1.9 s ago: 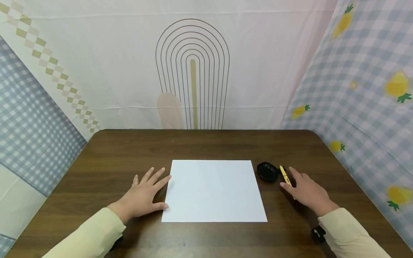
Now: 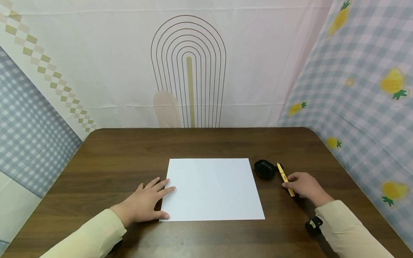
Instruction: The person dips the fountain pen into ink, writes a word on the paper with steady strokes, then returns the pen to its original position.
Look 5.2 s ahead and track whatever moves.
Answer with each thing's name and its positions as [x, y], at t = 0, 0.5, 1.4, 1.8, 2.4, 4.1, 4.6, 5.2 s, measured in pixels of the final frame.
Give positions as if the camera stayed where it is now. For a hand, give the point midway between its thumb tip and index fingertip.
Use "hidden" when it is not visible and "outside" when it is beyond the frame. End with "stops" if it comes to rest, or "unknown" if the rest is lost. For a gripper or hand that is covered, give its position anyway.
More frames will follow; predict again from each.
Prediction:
yellow fountain pen: [285, 179] [286, 179] [285, 171] [286, 170] [282, 172] [279, 174] [281, 173] [281, 170]
right hand: [287, 182] [288, 184] [289, 177] [288, 174] [286, 177] [283, 178] [283, 176] [283, 172]

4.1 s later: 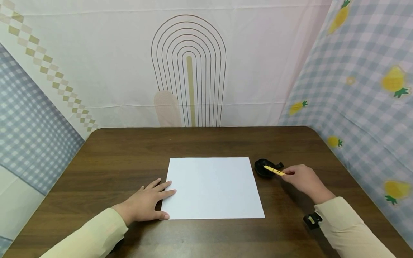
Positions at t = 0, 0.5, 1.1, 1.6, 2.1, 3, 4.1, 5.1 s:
yellow fountain pen: [279, 173] [281, 172] [281, 169] [280, 167] [279, 164] [278, 162] [273, 159] [274, 159]
right hand: [284, 176] [283, 175] [283, 171] [281, 168] [279, 164] [280, 161] [273, 158] [271, 159]

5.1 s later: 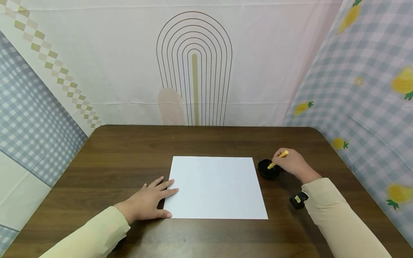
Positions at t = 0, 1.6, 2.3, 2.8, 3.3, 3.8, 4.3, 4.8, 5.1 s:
yellow fountain pen: [278, 160] [282, 157] [279, 153] [274, 152] [262, 152] [249, 153] [238, 155] [230, 156] [226, 157]
right hand: [276, 160] [279, 156] [277, 152] [271, 150] [258, 151] [246, 153] [236, 155] [229, 156] [225, 156]

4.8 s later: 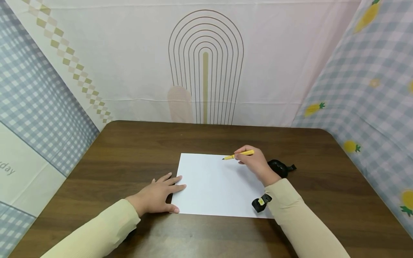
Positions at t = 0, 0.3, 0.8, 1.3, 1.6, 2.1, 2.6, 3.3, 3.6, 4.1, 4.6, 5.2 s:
yellow fountain pen: [238, 156] [234, 156] [227, 158] [222, 159] [219, 161] [216, 162] [215, 163] [215, 163] [218, 163] [221, 163] [225, 163] [230, 163]
right hand: [237, 155] [232, 155] [225, 157] [219, 160] [217, 161] [214, 162] [213, 163] [214, 163] [216, 164] [219, 163] [223, 163] [229, 163]

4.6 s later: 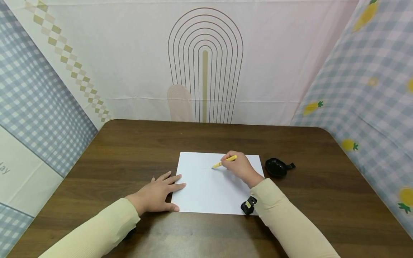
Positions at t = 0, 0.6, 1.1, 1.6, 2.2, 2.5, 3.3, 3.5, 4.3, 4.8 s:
yellow fountain pen: [225, 162] [229, 162] [233, 162] [237, 162] [241, 162] [244, 162] [248, 162] [250, 162] [250, 160] [245, 157]
right hand: [223, 162] [228, 162] [232, 162] [235, 162] [240, 162] [242, 162] [246, 161] [248, 162] [248, 158] [243, 156]

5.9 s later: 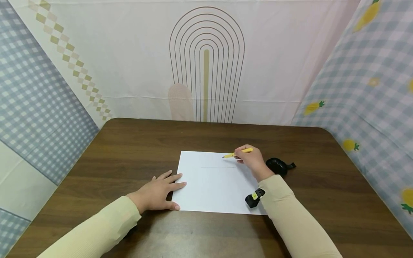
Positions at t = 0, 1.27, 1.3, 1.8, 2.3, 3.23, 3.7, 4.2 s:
yellow fountain pen: [237, 153] [233, 153] [233, 153] [233, 154] [234, 157] [234, 161] [233, 163] [231, 165]
right hand: [237, 152] [232, 152] [232, 152] [233, 153] [233, 155] [233, 159] [233, 162] [232, 165]

